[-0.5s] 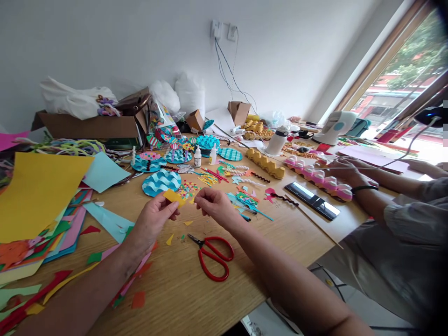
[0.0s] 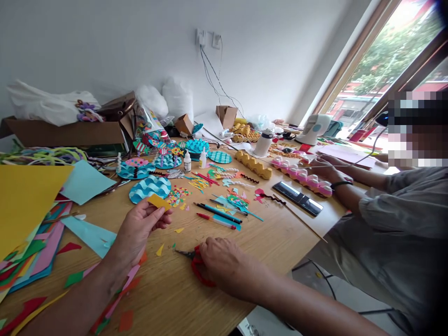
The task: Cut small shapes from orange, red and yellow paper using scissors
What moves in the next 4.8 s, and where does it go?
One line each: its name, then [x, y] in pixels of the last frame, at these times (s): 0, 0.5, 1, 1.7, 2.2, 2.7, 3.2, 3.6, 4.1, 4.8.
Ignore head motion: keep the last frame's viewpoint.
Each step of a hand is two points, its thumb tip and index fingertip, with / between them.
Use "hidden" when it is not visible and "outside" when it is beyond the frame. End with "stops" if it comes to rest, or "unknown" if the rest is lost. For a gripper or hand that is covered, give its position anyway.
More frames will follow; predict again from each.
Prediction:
small yellow paper piece: [158, 202] [167, 204] [166, 202] [155, 197] [159, 199] [163, 201] [162, 202] [163, 202] [169, 207] [171, 211]
red-handled scissors: [199, 261] [197, 205] [187, 203] [192, 233] [189, 231] [190, 231] [189, 230] [189, 230] [190, 232] [192, 234]
left hand: [170, 206]/[166, 205] [175, 210]/[173, 211] [178, 212]/[175, 215] [171, 203]/[169, 204] [175, 207]/[173, 204] [178, 210]/[177, 207] [179, 209]/[177, 206] [172, 207]/[173, 204] [177, 212]/[178, 210] [173, 208]/[172, 209]
right hand: [206, 264]/[206, 262] [180, 217]/[190, 209] [172, 211]/[182, 205] [186, 230]/[195, 235] [184, 227]/[194, 234] [184, 228]/[195, 233] [186, 230]/[196, 236] [186, 230]/[196, 236] [185, 230]/[194, 236] [186, 233]/[196, 239]

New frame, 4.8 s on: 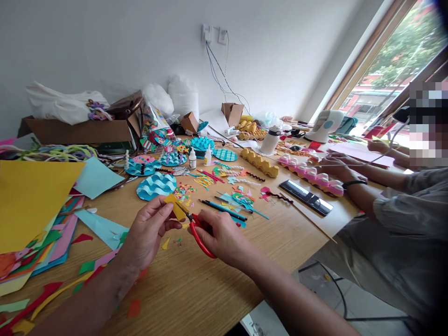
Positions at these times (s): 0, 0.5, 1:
small yellow paper piece: [176, 206] [181, 211] [184, 214]
left hand: [178, 203]/[177, 205] [183, 208]/[183, 210] [186, 211]/[186, 211]

